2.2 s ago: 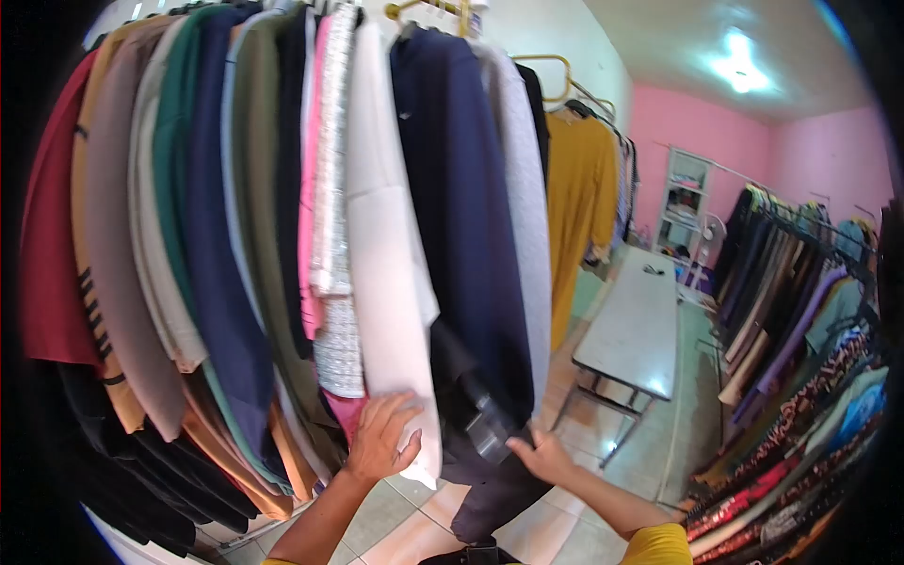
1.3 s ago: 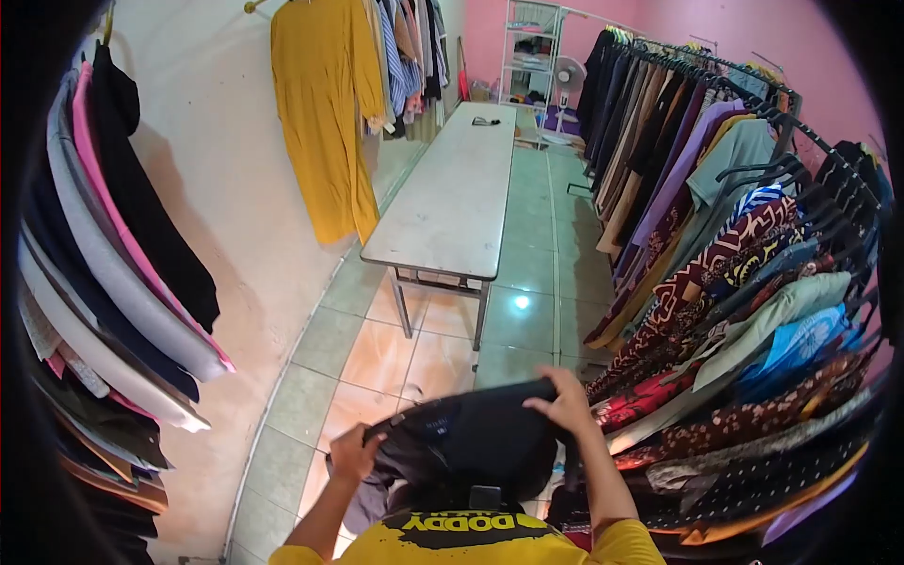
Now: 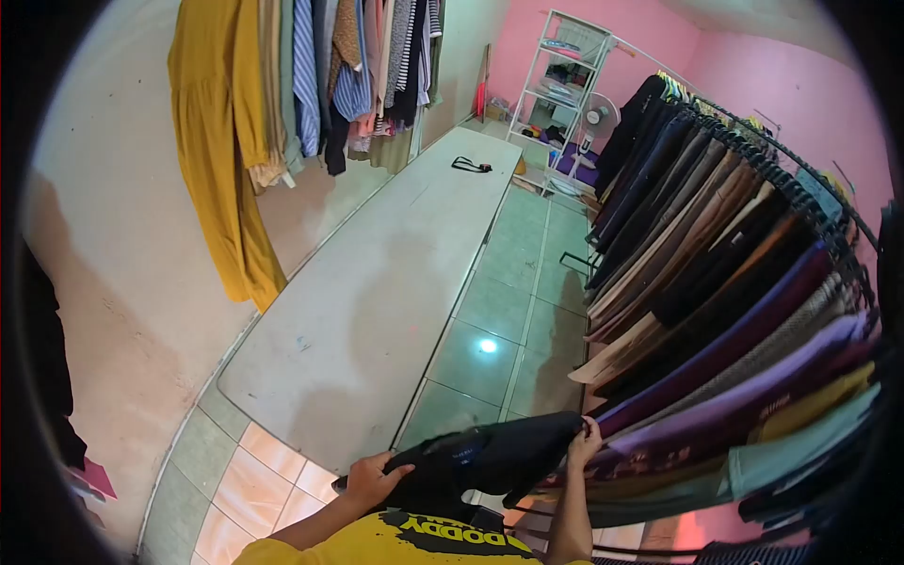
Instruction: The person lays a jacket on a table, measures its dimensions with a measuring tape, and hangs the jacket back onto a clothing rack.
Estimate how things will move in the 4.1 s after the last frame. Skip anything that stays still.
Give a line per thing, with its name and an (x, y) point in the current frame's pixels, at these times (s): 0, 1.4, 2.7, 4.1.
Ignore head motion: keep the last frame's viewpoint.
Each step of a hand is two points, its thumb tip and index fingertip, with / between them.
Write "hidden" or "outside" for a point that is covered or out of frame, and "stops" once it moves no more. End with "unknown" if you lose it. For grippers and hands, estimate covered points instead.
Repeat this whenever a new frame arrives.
black zip jacket on a hanger: (473, 463) (502, 236) (414, 214) (426, 217)
left hand: (413, 467)/(395, 465) (456, 291)/(447, 295) (353, 254)/(344, 254) (406, 243)/(385, 237)
right hand: (584, 425)/(581, 419) (542, 188)/(545, 186) (386, 181)/(390, 176) (450, 222)/(442, 208)

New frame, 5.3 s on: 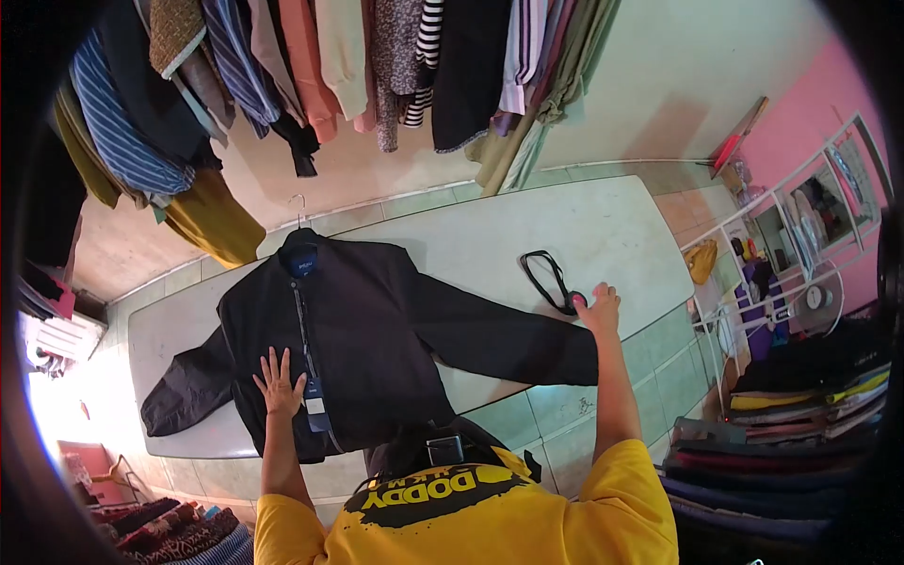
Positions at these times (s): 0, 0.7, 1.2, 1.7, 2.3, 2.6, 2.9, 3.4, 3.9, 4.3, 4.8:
black zip jacket on a hanger: (346, 339) (346, 335) (341, 343) (350, 336) (334, 340) (334, 337) (332, 337) (337, 341) (337, 340) (337, 340) (325, 345)
round black and pink tape measure with strap: (576, 301) (478, 326) (387, 345) (387, 345) (387, 345) (387, 345) (387, 345) (387, 345) (401, 347) (409, 355) (540, 284)
left hand: (303, 380)/(286, 350) (303, 375)/(280, 350) (303, 374)/(279, 350) (326, 362)/(299, 339) (246, 328)/(228, 315) (226, 327)/(222, 328) (222, 333)/(216, 333) (252, 355)/(233, 336) (284, 395)/(260, 372) (286, 402)/(263, 377) (190, 378)/(174, 363)
right hand: (576, 305)/(593, 290) (369, 374)/(366, 368) (540, 332)/(551, 333) (537, 285)/(548, 268) (425, 270)/(422, 251) (454, 268)/(460, 266) (461, 267)/(467, 267) (471, 307)/(492, 287) (386, 354)/(387, 333) (395, 364)/(401, 342) (565, 272)/(543, 256)

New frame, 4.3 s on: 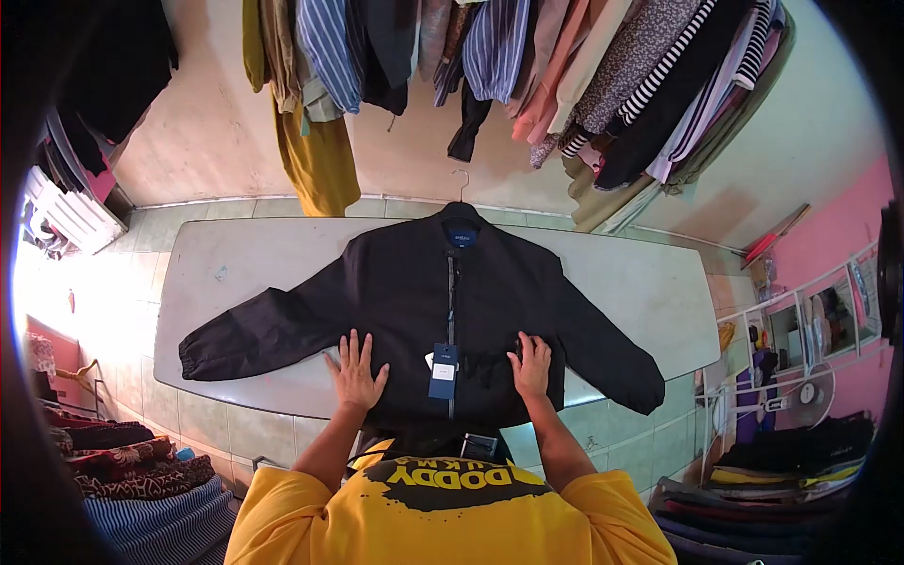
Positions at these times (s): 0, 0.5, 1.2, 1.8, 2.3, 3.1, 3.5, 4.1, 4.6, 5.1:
round black and pink tape measure with strap: (528, 347) (670, 308) (546, 287) (469, 303) (520, 271) (567, 247) (566, 247) (561, 252) (704, 360) (672, 404)
left hand: (385, 367)/(366, 335) (267, 312)/(255, 290) (248, 365)/(228, 362) (453, 304)/(457, 305) (354, 242)/(351, 242) (350, 240)/(349, 240) (349, 240)/(349, 241) (355, 242)/(343, 239) (391, 331)/(375, 298) (383, 353)/(364, 321)
right hand: (509, 353)/(523, 334) (690, 303)/(676, 290) (541, 283)/(540, 278) (459, 306)/(462, 293) (507, 269)/(511, 269) (556, 251)/(557, 253) (555, 253)/(556, 253) (549, 259)/(556, 241) (696, 345)/(714, 340) (676, 384)/(675, 384)

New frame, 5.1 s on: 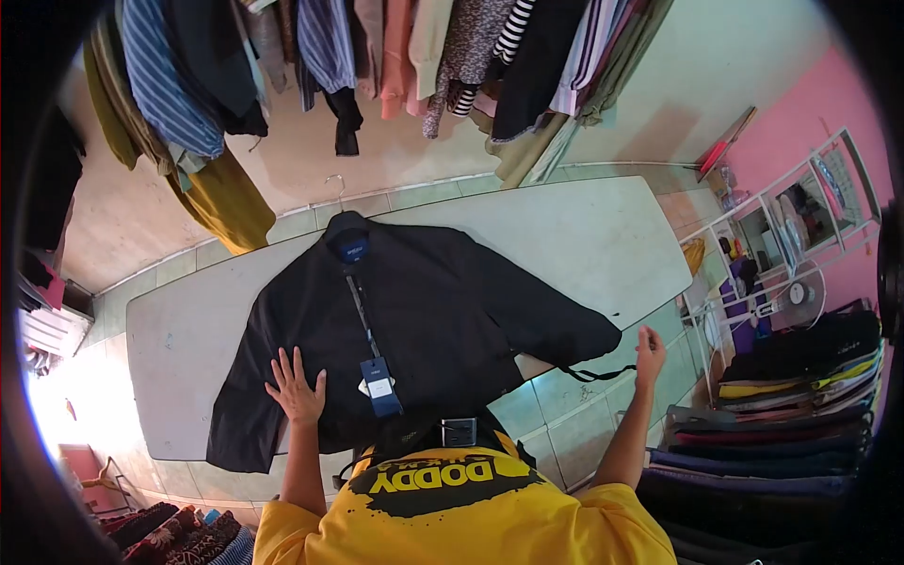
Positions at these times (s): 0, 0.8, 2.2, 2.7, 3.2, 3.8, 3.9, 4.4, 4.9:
black zip jacket on a hanger: (395, 332) (395, 332) (395, 332) (395, 332) (395, 332) (414, 339) (421, 334) (450, 298) (450, 298)
round black and pink tape measure with strap: (643, 353) (491, 271) (459, 222) (460, 227) (501, 222) (605, 334) (603, 331) (590, 311) (504, 296)
left hand: (321, 375)/(293, 349) (389, 309)/(380, 298) (358, 236)/(354, 239) (358, 237)/(354, 242) (364, 235)/(354, 240) (466, 268)/(460, 240) (465, 267)/(459, 239) (480, 267)/(480, 249) (474, 269)/(471, 269)
right hand: (642, 331)/(641, 329) (485, 266)/(490, 268) (448, 223)/(451, 222) (446, 229)/(452, 227) (485, 226)/(503, 195) (591, 333)/(605, 318) (596, 315)/(606, 298) (592, 302)/(585, 306) (502, 294)/(504, 280)

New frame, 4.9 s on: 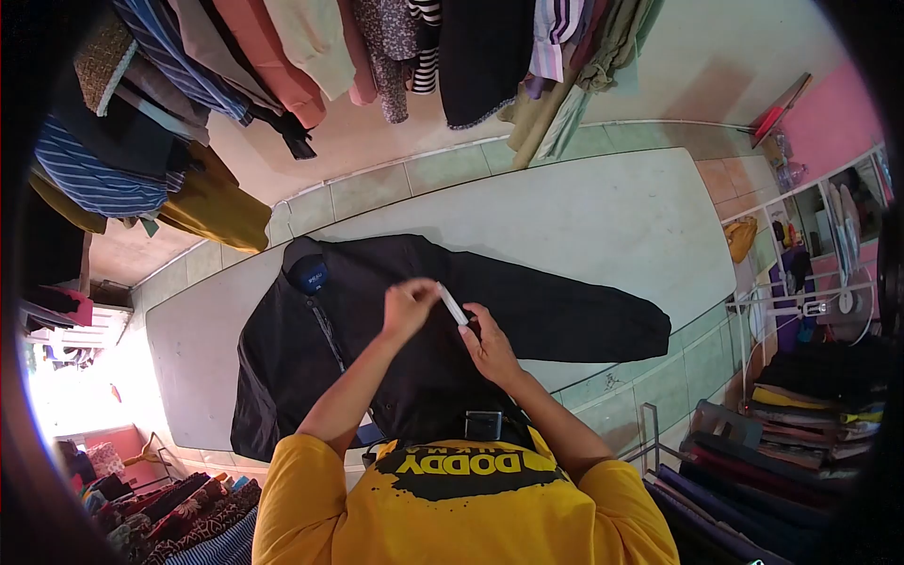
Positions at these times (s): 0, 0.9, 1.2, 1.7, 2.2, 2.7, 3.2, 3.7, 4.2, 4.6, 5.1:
round black and pink tape measure with strap: (470, 325) (485, 357) (487, 357) (493, 353) (492, 297) (539, 275) (536, 278) (535, 278) (664, 304) (683, 313) (673, 311)
left hand: (438, 290)/(437, 289) (408, 237)/(404, 237) (408, 238)/(405, 237) (397, 241)/(394, 231) (477, 298)/(476, 291) (408, 239)/(389, 241) (407, 243)/(393, 235) (522, 300)/(522, 274) (509, 289)/(510, 273) (509, 289)/(511, 274) (515, 276)/(522, 252)
right hand: (464, 327)/(471, 307) (481, 362)/(478, 343) (480, 366)/(481, 346) (483, 359)/(497, 332) (477, 306)/(490, 278) (526, 274)/(533, 270) (530, 277)/(535, 275) (529, 277)/(535, 275) (652, 303)/(655, 300) (669, 312)/(670, 311) (663, 312)/(672, 291)

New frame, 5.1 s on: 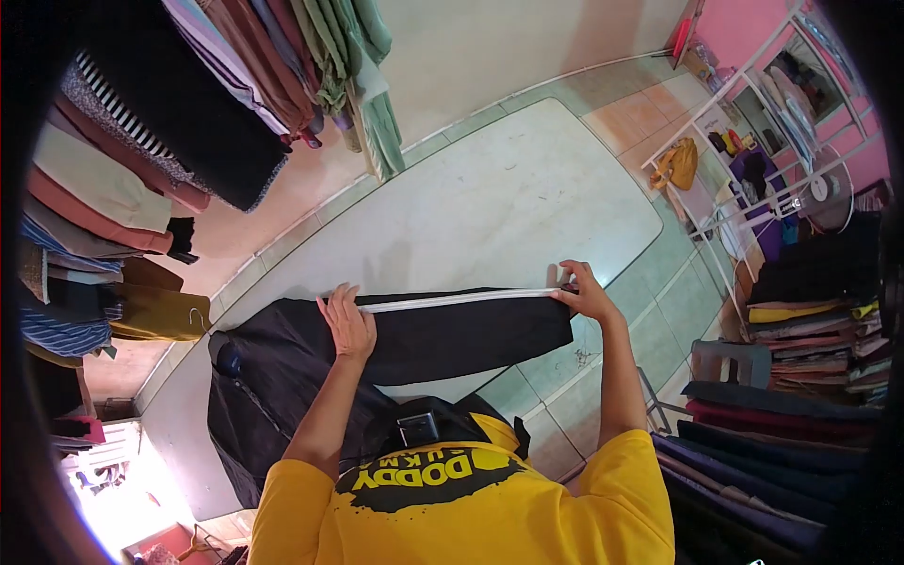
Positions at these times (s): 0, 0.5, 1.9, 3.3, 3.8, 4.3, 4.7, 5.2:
black zip jacket on a hanger: (294, 384) (302, 387) (282, 398) (282, 398) (280, 409) (272, 417) (264, 418) (257, 408)
round black and pink tape measure with strap: (568, 288) (557, 303) (458, 320) (470, 343) hidden hidden hidden hidden
left hand: (364, 311)/(359, 288) (387, 322)/(366, 309) (447, 321)/(447, 321) (417, 290)/(413, 280) (253, 431)/(234, 432) (272, 445)/(249, 442) (251, 446)/(229, 442) (226, 395)/(204, 385)
right hand: (552, 294)/(561, 264) (539, 309)/(546, 287) (459, 319)/(459, 302) (461, 348)/(461, 327) (450, 351)/(451, 323) (425, 337)/(431, 302) (347, 390)/(331, 358) (341, 367)/(333, 334)

